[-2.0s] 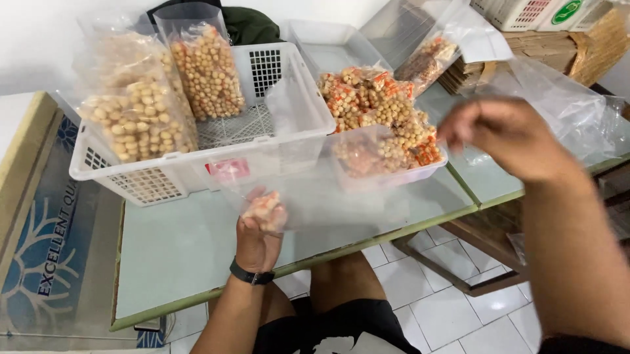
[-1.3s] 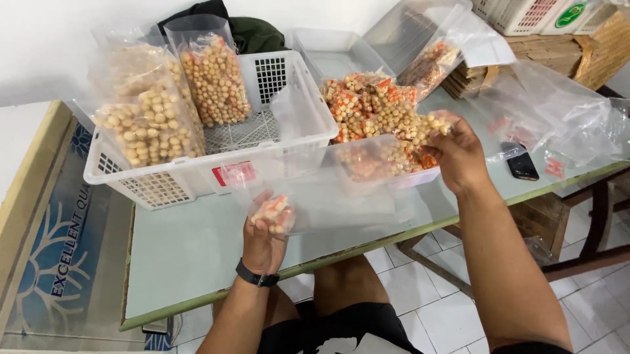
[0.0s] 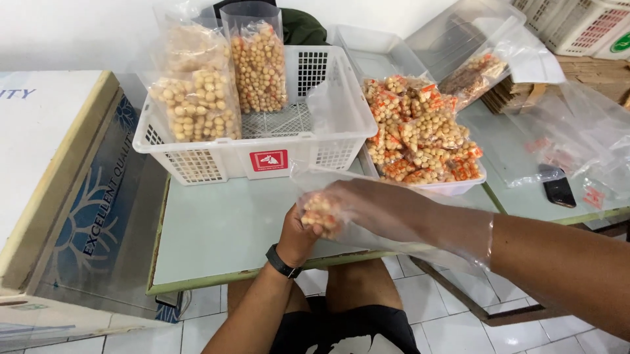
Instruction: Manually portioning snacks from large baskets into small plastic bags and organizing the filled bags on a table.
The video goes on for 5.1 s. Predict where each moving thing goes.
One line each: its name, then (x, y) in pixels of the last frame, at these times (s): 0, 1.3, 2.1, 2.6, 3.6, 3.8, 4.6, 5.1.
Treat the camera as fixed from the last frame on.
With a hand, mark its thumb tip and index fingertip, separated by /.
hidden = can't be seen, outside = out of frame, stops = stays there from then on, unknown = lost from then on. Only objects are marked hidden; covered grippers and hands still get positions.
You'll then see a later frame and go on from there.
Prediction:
large clear plastic bag: (386, 214) (349, 190) (352, 192) (356, 195) (376, 208) (370, 203) (385, 208) (395, 218)
small orange-printed snack packet: (317, 213) (295, 198) (299, 200) (301, 202) hidden hidden hidden hidden
small orange-printed snack packet: (327, 216) (301, 206) (305, 208) (307, 209) hidden hidden hidden hidden
small orange-printed snack packet: hidden (468, 161) (469, 139) (492, 160) (311, 200) (306, 197) (312, 203) (328, 220)
left hand: (321, 225)/(323, 191) (284, 210)/(302, 185) (289, 207)/(300, 187) (292, 211)/(306, 186) (318, 227)/(314, 191) (304, 216)/(311, 182) (306, 212)/(317, 189) (329, 222)/(331, 196)
right hand: (337, 211)/(327, 204) (468, 133)/(456, 140) (484, 136)/(476, 140) (499, 151)/(502, 145) (337, 204)/(322, 207) (355, 219)/(331, 215) (354, 206)/(306, 184) (364, 216)/(327, 203)

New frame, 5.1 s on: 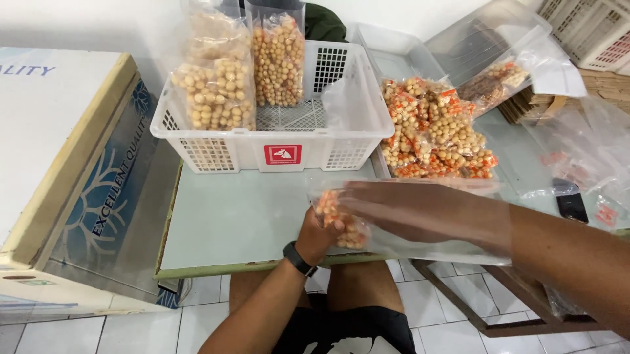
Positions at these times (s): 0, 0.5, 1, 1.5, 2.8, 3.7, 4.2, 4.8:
large clear plastic bag: (408, 220) (429, 241) (419, 226) (414, 222) (376, 188) (378, 193) (385, 200) (387, 200)
small orange-printed snack packet: (340, 217) (351, 217) (351, 229) (346, 220) (310, 199) (308, 199) hidden hidden
small orange-printed snack packet: (472, 165) (472, 165) (472, 165) (472, 165) (471, 146) (324, 184) (318, 193) (302, 200)
left hand: (341, 219)/(343, 194) (348, 219)/(351, 203) (346, 215)/(353, 193) (343, 215)/(350, 201) (301, 204)/(319, 184) (321, 215)/(310, 184) (328, 221)/(312, 184) (332, 217)/(315, 183)
right hand: (377, 216)/(340, 201) (392, 232)/(353, 213) (363, 229)/(341, 208) (395, 221)/(361, 198) (503, 157)/(501, 152) (354, 185)/(349, 191) (353, 192)/(347, 201) (325, 217)/(340, 228)

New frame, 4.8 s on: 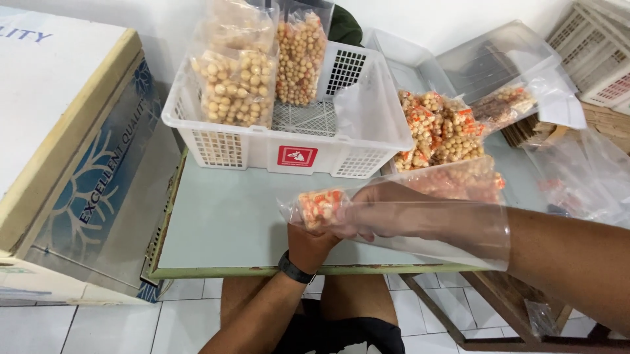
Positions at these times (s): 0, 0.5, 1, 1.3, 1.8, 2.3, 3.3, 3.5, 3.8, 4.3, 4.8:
large clear plastic bag: (404, 214) (382, 212) (376, 211) (371, 214) (368, 214) (371, 215) (380, 220) (379, 218) (375, 215) (365, 202) (355, 201)
small orange-printed snack packet: (323, 208) (328, 223) (326, 224) (322, 229) (330, 228) (324, 228) (329, 228) (327, 227) (326, 230) (336, 225) (337, 228)
left hand: (344, 226)/(326, 188) (328, 244)/(324, 197) (327, 240)/(321, 200) (335, 249)/(327, 202) (326, 244)/(330, 210) (324, 244)/(331, 215) (339, 243)/(335, 202) (334, 243)/(332, 202) (332, 243)/(332, 204) (334, 245)/(331, 201) (337, 246)/(332, 204)
right hand: (342, 227)/(355, 240) (333, 217)/(342, 233) (354, 227)/(317, 225) (337, 232)/(303, 238) (362, 228)/(363, 217) (373, 234)/(355, 217) (354, 241)/(352, 236) (356, 244)/(363, 240) (357, 224)/(338, 223) (484, 183)/(466, 175) (402, 245)/(394, 242)

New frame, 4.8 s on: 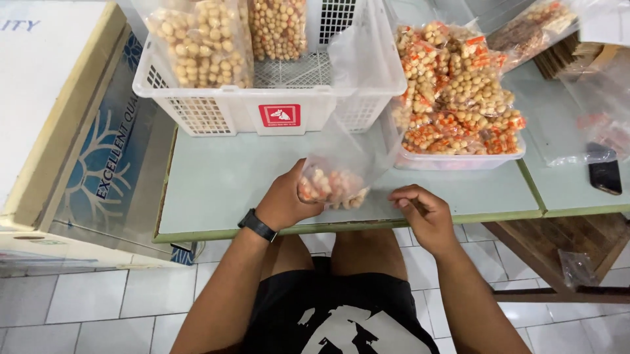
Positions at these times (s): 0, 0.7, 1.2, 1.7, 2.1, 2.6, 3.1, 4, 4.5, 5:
large clear plastic bag: (345, 157) (343, 155) (344, 160) (362, 175) (365, 171) (377, 192) (382, 176) (412, 214) (399, 197) (392, 190)
small orange-printed snack packet: (330, 187) (326, 186) (326, 188) (330, 188) (337, 188) (347, 190) (346, 191) hidden hidden hidden
small orange-printed snack packet: (429, 138) (421, 138) (433, 126) (366, 173) (396, 174) (376, 205) (411, 152) (362, 207) (351, 196) (345, 208)
left hand: (327, 204)/(322, 162) (327, 202)/(321, 169) (323, 208)/(322, 167) (320, 208)/(324, 160) (323, 208)/(327, 161) (326, 210)/(332, 165) (329, 212)/(336, 168) (345, 224)/(350, 185) (344, 224)/(348, 197) (344, 226)/(345, 192)
right hand: (400, 200)/(392, 197) (430, 137)/(433, 131) (449, 123)/(453, 117) (381, 169)/(383, 167) (401, 158)/(415, 181) (397, 198)/(378, 189) (434, 159)/(412, 162) (376, 220)/(381, 213) (364, 207)/(370, 195) (344, 211)/(351, 212)

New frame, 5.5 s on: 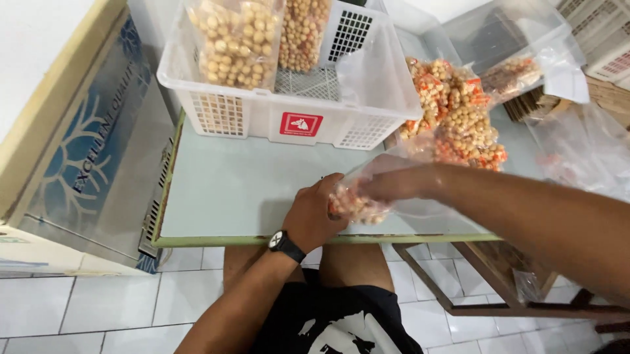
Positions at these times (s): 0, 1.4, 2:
large clear plastic bag: (389, 187) (373, 214) (381, 221)
small orange-printed snack packet: (362, 206) (360, 242) (361, 250)
left hand: (347, 220)/(343, 178) (343, 228)/(350, 179) (338, 237)/(350, 187)
right hand: (367, 194)/(362, 194) (375, 227)/(385, 223) (368, 246)/(352, 240)

